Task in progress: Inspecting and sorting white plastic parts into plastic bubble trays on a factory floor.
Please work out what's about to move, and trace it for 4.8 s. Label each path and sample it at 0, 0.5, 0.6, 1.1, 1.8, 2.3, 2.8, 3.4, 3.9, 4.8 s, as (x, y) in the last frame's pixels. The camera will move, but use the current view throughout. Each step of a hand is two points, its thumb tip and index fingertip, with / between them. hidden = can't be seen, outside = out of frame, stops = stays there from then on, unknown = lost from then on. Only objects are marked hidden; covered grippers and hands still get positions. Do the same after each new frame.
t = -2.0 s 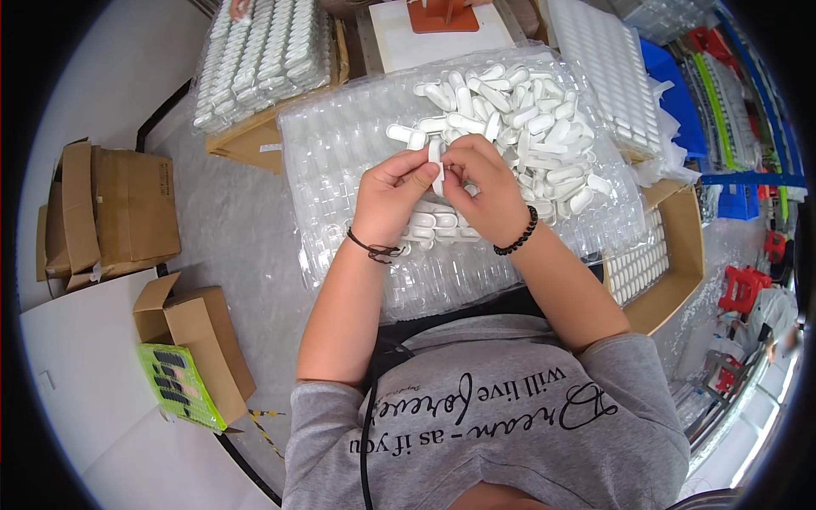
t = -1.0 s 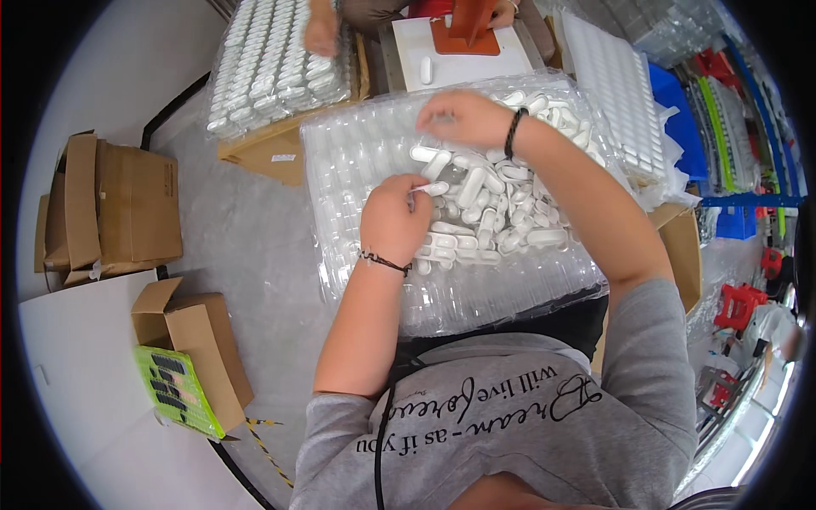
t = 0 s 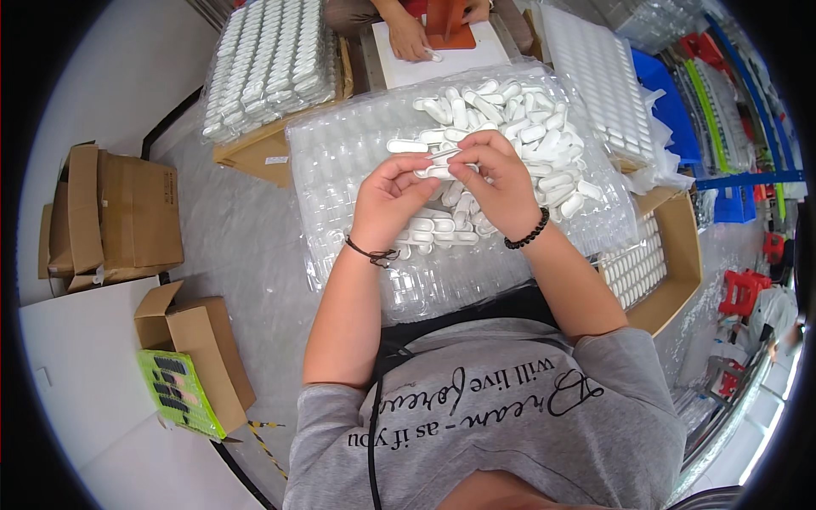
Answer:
white oblong plastic part: (436, 171) (435, 179) (435, 178) (432, 172) (436, 173) (399, 148) (435, 68) hidden hidden hidden
white oblong plastic part: (407, 147) (407, 147) (407, 147) (407, 147) (407, 147) (407, 147) (407, 147) (399, 136) (357, 148) (404, 154)
white plastic half shell: hidden hidden hidden hidden hidden hidden hidden hidden (409, 189) (421, 150)
left hand: (429, 182)/(428, 167) (438, 184)/(441, 169) (433, 183)/(437, 169) (421, 177)/(426, 163) (426, 180)/(433, 165) (390, 154)/(391, 143) (425, 163)/(419, 137) (389, 174)/(384, 162) (352, 147)/(345, 130) (402, 164)/(403, 140)
right hand: (454, 176)/(450, 165) (452, 179)/(451, 172) (450, 181)/(449, 173) (447, 182)/(442, 171) (450, 180)/(443, 167) (409, 144)/(402, 145) (429, 59)/(428, 58) (416, 141)/(409, 139) (412, 190)/(407, 184) (421, 163)/(427, 151)

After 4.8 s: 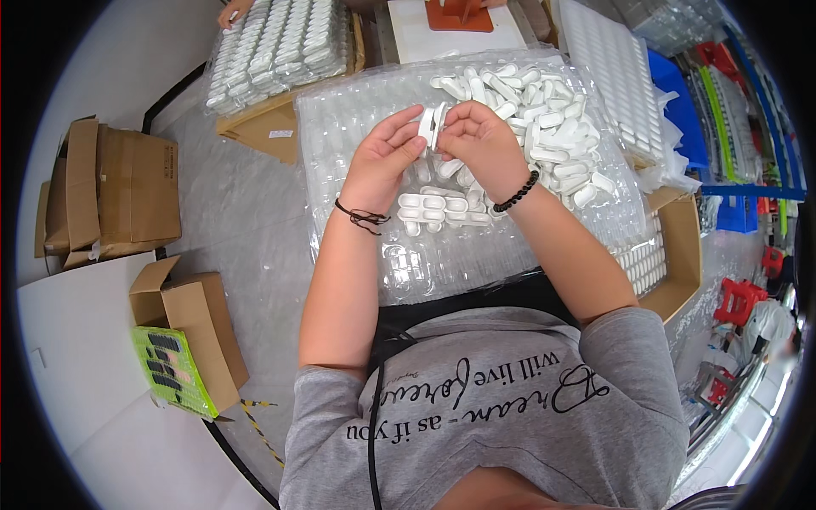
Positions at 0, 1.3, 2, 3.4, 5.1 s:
white oblong plastic part: (426, 125) (421, 126) (425, 52) (446, 50) hidden
white oblong plastic part: hidden hidden (448, 154) (431, 135) (394, 155)
left hand: (418, 138)/(420, 115) (425, 144)/(425, 118) (441, 163)/(441, 142) (428, 149)/(435, 135) (385, 138)/(400, 120)
right hand: (439, 139)/(444, 127) (432, 152)/(436, 136) (433, 55)/(434, 48) (483, 150)/(480, 137) (483, 118)/(478, 102)

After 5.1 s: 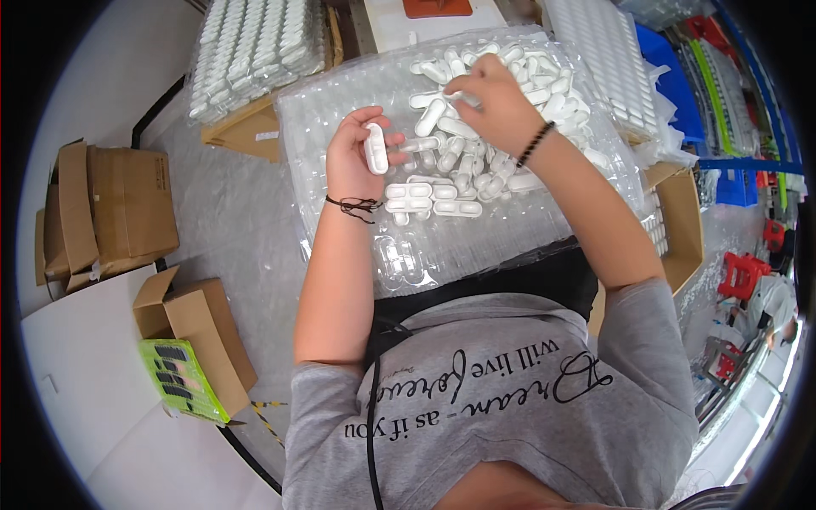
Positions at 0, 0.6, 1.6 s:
white oblong plastic part: (376, 148) (398, 142) (395, 156)
white oblong plastic part: (453, 94) (433, 125) (433, 127)
left hand: (365, 132)/(380, 112) (433, 140)/(426, 118) (410, 128)/(414, 114)
right hand: (466, 103)/(459, 87) (441, 130)/(438, 123) (457, 120)/(452, 114)

